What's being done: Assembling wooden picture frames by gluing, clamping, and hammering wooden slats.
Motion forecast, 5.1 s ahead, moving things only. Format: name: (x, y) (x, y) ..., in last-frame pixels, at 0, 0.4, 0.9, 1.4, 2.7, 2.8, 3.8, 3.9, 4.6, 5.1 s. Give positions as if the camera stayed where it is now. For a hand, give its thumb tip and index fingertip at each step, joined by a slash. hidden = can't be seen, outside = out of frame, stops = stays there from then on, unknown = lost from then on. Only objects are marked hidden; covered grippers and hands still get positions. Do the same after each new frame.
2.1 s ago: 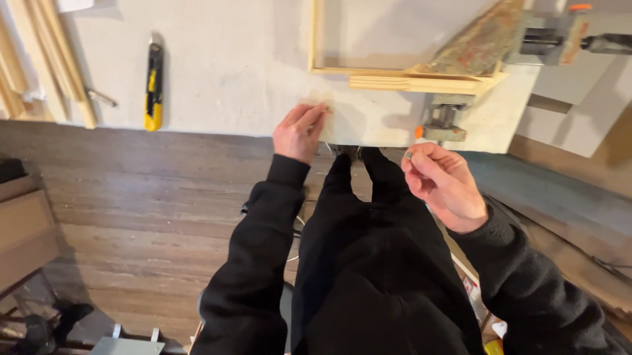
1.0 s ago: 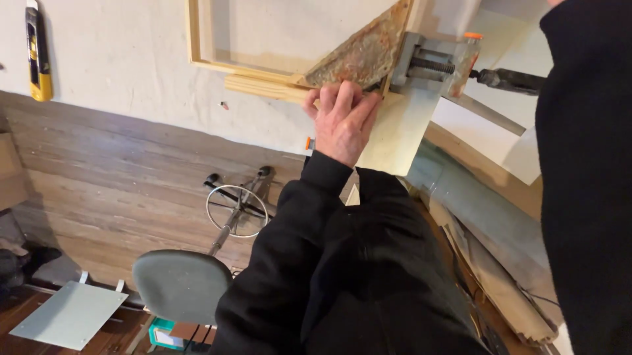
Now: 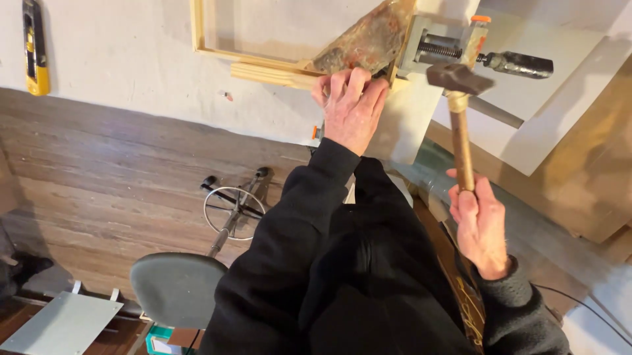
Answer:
wooden-handled hammer: (459, 123) (429, 138) (430, 137) (442, 144) (424, 143) (469, 140) (455, 127) (451, 141) outside hidden
black clamp screw handle: (519, 65) (519, 65) (519, 65) (519, 65) (519, 65) (519, 65) (519, 65) (519, 65) (519, 65) (495, 57)
left hand: (385, 92)/(383, 87) (382, 96)/(381, 89) (381, 96)/(380, 89) (380, 96)/(382, 93) (381, 101)/(376, 34) (393, 99)/(377, 36) (378, 97)/(369, 29) (380, 97)/(368, 29) (367, 123)/(344, 84) (344, 162)/(330, 174)
right hand: (466, 191)/(452, 174) (446, 197)/(447, 175) (444, 199)/(445, 175) (453, 208)/(450, 186) (434, 204)/(448, 207) (449, 206)/(458, 202) (445, 192)/(454, 194) (437, 190)/(447, 189) outside (476, 78)/(491, 81)

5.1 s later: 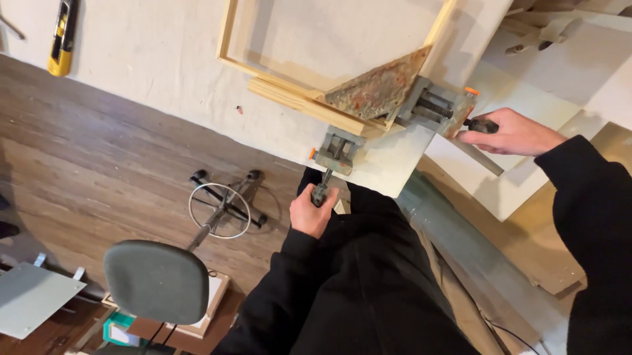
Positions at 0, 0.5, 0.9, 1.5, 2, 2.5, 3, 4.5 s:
rectangular wooden picture frame: (336, 35) (336, 35) (336, 35) (336, 35) (336, 35) (336, 35) (336, 35) (203, 130)
paint-stained triangular plate: (383, 90) (383, 90) (383, 90) (383, 90) (383, 90) (387, 85) (389, 73) (315, 87)
black clamp screw handle: (486, 126) (495, 126) (495, 126) (495, 128) (510, 144) stops
black clamp screw handle: (320, 194) (318, 197) (317, 201) (318, 207) (321, 209) (325, 211) stops
left hand: (337, 193)/(322, 201) (336, 204)/(323, 211) (314, 205)/(319, 199) (327, 211)/(314, 205) (348, 170)/(303, 141) (377, 119)/(356, 61) (378, 110)/(364, 50) outside
right hand: (466, 142)/(480, 146) (496, 122)/(484, 124) (509, 128)/(498, 136) (513, 118)/(494, 137) (517, 120)/(524, 109) (511, 121)/(513, 111) (487, 100)/(490, 88) (202, 246)/(228, 155)

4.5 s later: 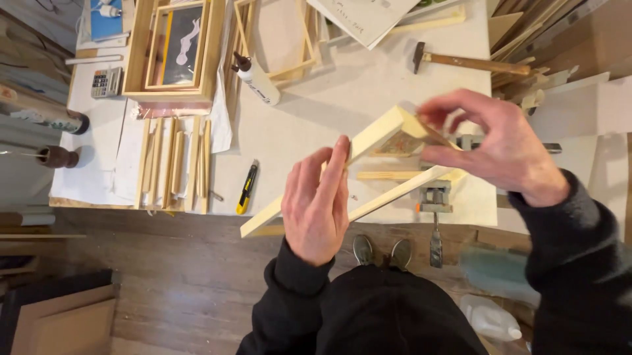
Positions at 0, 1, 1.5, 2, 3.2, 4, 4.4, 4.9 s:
rectangular wooden picture frame: (355, 177) (390, 238) (375, 213) (336, 176) outside (268, 60) stops
yellow and black utility knife: (248, 187) (248, 187) (248, 187) (248, 187) (248, 187) (248, 187) (242, 183) (457, 212)
left hand: (343, 169)/(340, 134) (387, 248)/(400, 215) (347, 219)/(348, 192) (211, 159)/(197, 127) unknown
right hand: (429, 152)/(426, 122) (451, 255)/(478, 175) (535, 242)/(555, 220) (493, 238)/(431, 232) (287, 22)/(284, 18) (302, 86)/(303, 83) (296, 185)/(287, 172) (448, 204)/(444, 184)

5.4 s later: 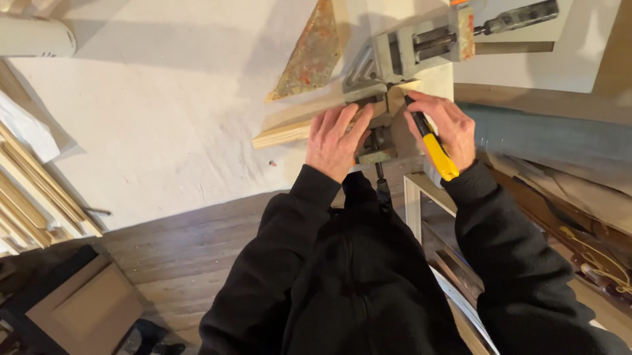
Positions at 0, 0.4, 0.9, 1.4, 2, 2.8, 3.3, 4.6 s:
yellow and black utility knife: (431, 140) (429, 133) (429, 129) (429, 144) (442, 152) (447, 236) (163, 241) (130, 234)
short strip of metal fasteners: (272, 163) (272, 163) (272, 163) (272, 163) (272, 163) (272, 163) hidden (260, 196)
left hand: (364, 130)/(370, 106) (360, 128)/(367, 104) (358, 129)/(368, 103) (361, 132)/(369, 107) (363, 134)/(369, 110) (370, 228)/(369, 226) (252, 264)/(256, 266) (234, 216)/(237, 206)
right hand: (408, 117)/(412, 108) (404, 117)/(402, 106) (405, 120)/(401, 108) (411, 119)/(409, 108) (408, 134)/(408, 122) (415, 204)/(407, 195) (202, 213)/(185, 204) (239, 219)/(237, 213)

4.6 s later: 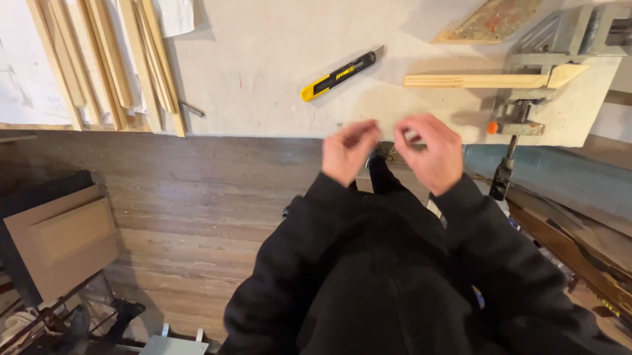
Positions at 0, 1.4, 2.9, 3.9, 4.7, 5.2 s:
short strip of metal fasteners: (376, 128) (403, 173) (416, 173) (413, 192) stops
left hand: (370, 130)/(371, 123) (396, 172)/(405, 170) (410, 196)/(418, 182) (408, 204)/(413, 202) (411, 203)/(416, 199) (411, 200)/(416, 197)
right hand: (399, 123)/(401, 117) (414, 187)/(414, 170) (426, 181)/(429, 170) (424, 206)/(427, 189) (426, 206)/(426, 194) (429, 206)/(427, 194)

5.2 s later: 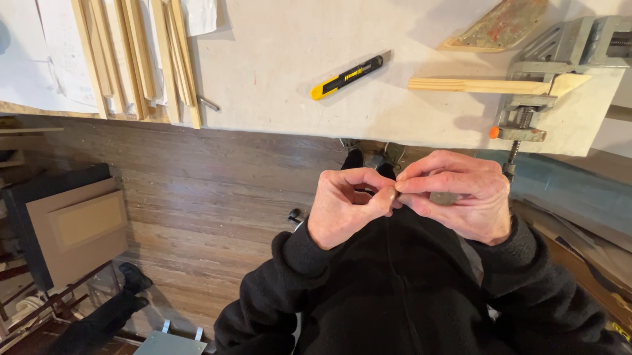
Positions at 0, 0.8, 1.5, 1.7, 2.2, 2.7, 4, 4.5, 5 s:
short strip of metal fasteners: (397, 190) (402, 194) (412, 195) (411, 197) (413, 194) (411, 192) (407, 186) (406, 181) (402, 176)
left hand: (392, 192)/(397, 190) (396, 196)/(398, 195) (400, 199)/(406, 195) (400, 199)/(407, 195) (402, 199)/(408, 198) (397, 187)/(404, 191) (394, 192)/(401, 189) (393, 186)/(400, 185) (389, 182)/(398, 181)
right hand: (408, 198)/(405, 185) (407, 200)/(411, 186) (415, 200)/(419, 187) (415, 200)/(421, 186) (422, 194)/(424, 185) (424, 191)/(420, 183) (417, 183)/(412, 180) (416, 178)/(408, 177) (417, 175)/(409, 173)

